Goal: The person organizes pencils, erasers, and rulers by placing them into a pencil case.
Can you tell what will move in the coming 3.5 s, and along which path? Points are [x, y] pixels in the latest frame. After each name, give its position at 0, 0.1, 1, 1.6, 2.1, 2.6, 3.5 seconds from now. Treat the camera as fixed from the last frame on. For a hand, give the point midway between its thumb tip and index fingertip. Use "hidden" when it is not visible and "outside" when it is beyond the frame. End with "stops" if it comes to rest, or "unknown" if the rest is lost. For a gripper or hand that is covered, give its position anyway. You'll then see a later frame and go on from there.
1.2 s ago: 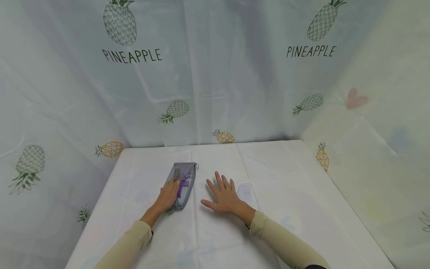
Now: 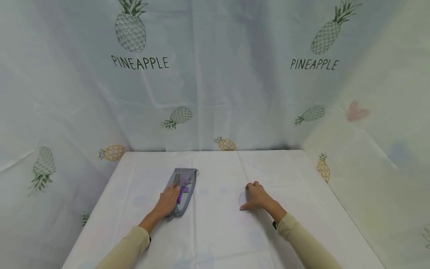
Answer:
clear plastic protractor: [244, 200] [244, 200] [246, 199] [235, 196] [222, 193] [206, 192] [185, 189]
right hand: [245, 202] [246, 202] [248, 196] [241, 187] [228, 187] [209, 186] [182, 193]

